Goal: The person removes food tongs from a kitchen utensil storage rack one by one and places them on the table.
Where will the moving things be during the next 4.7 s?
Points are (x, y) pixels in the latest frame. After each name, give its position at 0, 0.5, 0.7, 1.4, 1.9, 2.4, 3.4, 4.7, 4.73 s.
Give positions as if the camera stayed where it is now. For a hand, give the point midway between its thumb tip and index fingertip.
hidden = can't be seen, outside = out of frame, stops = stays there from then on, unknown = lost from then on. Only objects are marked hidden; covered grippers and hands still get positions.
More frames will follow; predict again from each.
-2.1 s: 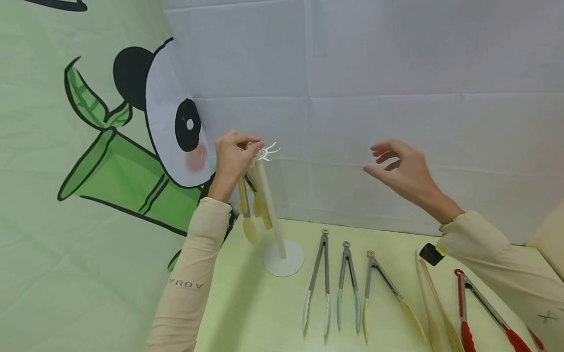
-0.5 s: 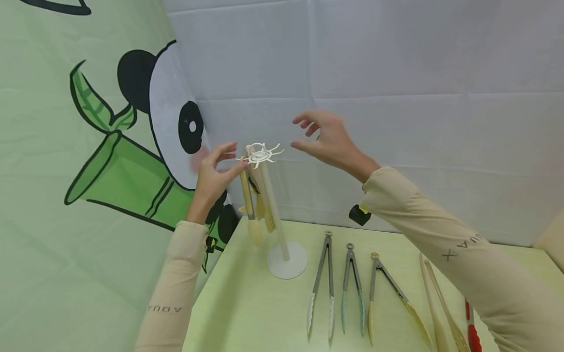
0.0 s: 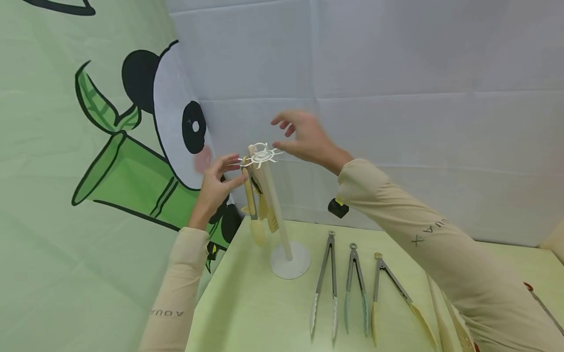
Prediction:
yellow-tipped metal tongs: (255, 203) (255, 203) (256, 203) (254, 204) (248, 205) (244, 206) (238, 206) (222, 219) (222, 219)
left hand: (235, 167) (241, 178) (241, 178) (246, 184) (238, 182) (234, 182) (229, 181) (215, 194) (216, 194)
right hand: (264, 136) (246, 148) (249, 149) (251, 148) (251, 150) (249, 151) (256, 149) (251, 150) (250, 151)

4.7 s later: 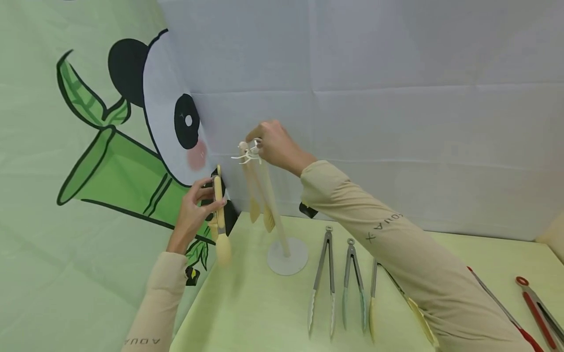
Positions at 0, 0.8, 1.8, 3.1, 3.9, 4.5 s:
yellow-tipped metal tongs: (220, 215) (223, 231) (226, 250) (227, 264) (234, 265) (233, 269)
left hand: (213, 190) (218, 203) (222, 219) (223, 233) (226, 236) (228, 241)
right hand: (248, 143) (238, 147) (237, 147) (240, 146) stops

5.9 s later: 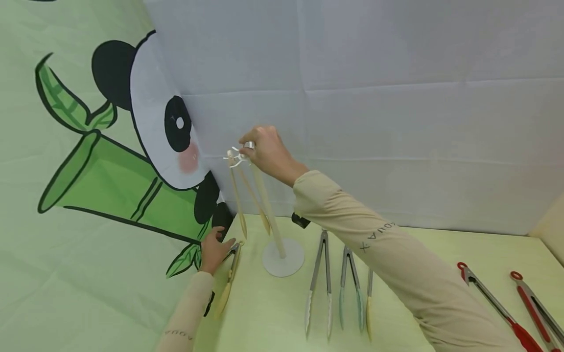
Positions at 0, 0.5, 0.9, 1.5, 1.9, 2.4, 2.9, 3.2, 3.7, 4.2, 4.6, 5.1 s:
light wooden-colored tongs: (246, 196) (246, 196) (246, 196) (246, 196) (246, 196) (249, 192) (251, 194) (247, 197) (237, 192) (236, 199) (234, 211) (240, 222)
left hand: (223, 232) (215, 221) (214, 214) (224, 198) (229, 188) (240, 186) (243, 187) (240, 189) (230, 185) (228, 193) (226, 199) (234, 208)

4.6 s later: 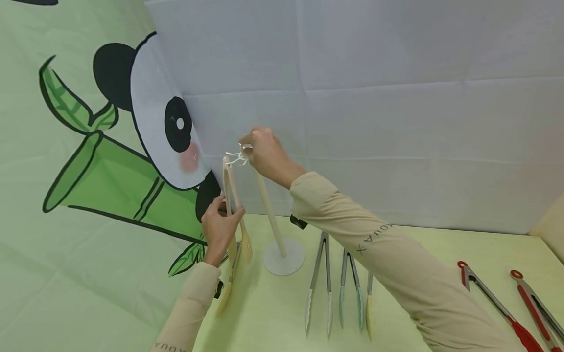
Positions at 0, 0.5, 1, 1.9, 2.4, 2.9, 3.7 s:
light wooden-colored tongs: (234, 210) (240, 221) (245, 234) (250, 253) (254, 260) (254, 268) (255, 271)
left hand: (227, 199) (235, 207) (240, 219) (247, 236) (250, 241) (250, 250) (253, 258)

